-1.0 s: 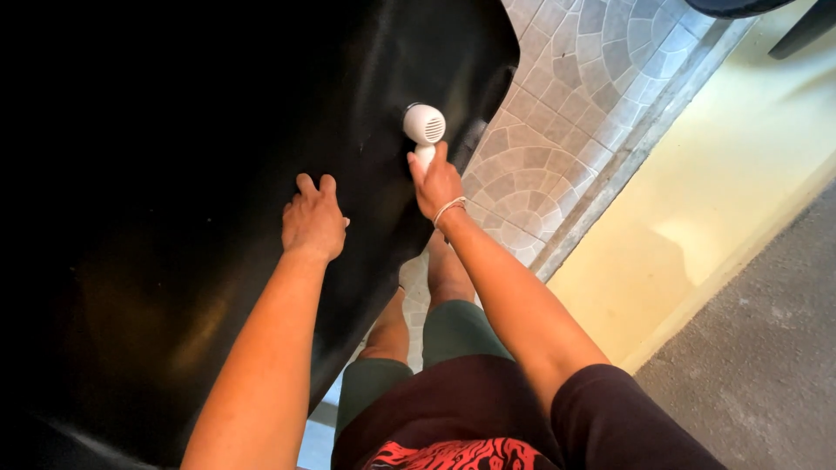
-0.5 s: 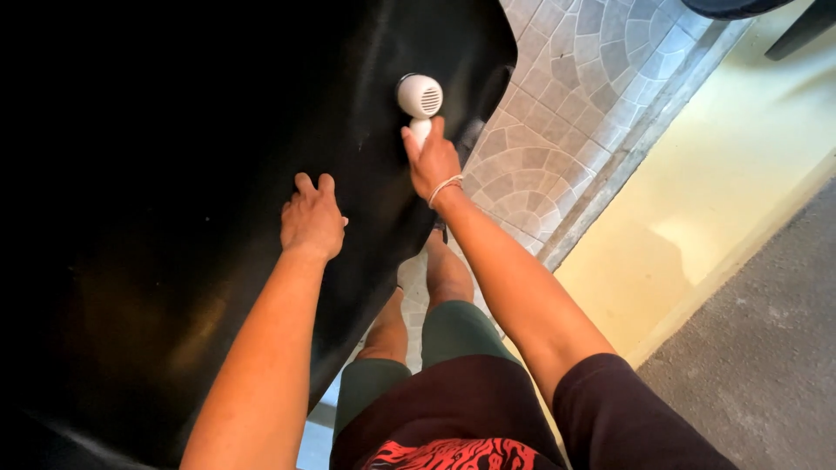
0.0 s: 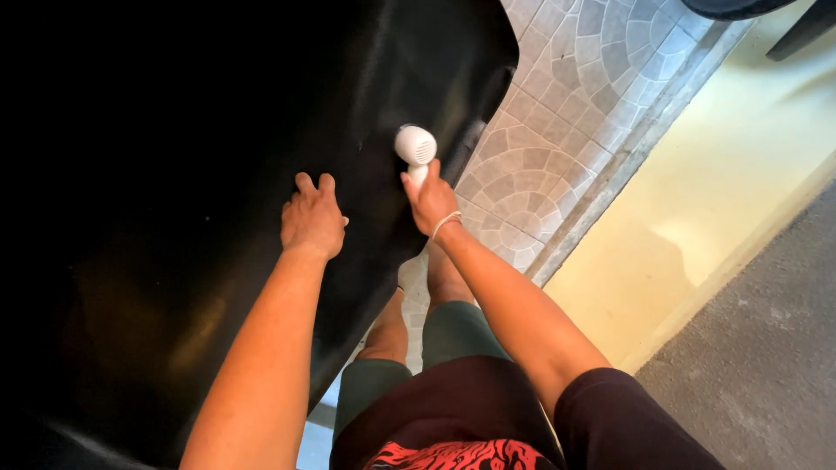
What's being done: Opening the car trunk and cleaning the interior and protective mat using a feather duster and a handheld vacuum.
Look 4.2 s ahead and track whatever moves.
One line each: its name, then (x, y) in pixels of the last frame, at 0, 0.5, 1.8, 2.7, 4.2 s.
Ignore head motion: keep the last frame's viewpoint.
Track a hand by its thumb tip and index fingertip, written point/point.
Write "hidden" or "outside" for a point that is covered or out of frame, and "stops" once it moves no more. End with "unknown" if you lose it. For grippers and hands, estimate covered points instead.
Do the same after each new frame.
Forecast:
white handheld vacuum: (415, 150) (416, 119) (422, 143) (380, 167) (354, 264)
left hand: (341, 220)/(321, 182) (341, 221)/(321, 182) (356, 278)/(351, 262) (427, 320)/(413, 320) (417, 325)/(402, 327)
right hand: (404, 172)/(427, 167) (406, 147)/(429, 141) (434, 161)/(441, 140) (411, 168)/(397, 150) (375, 249)/(350, 244)

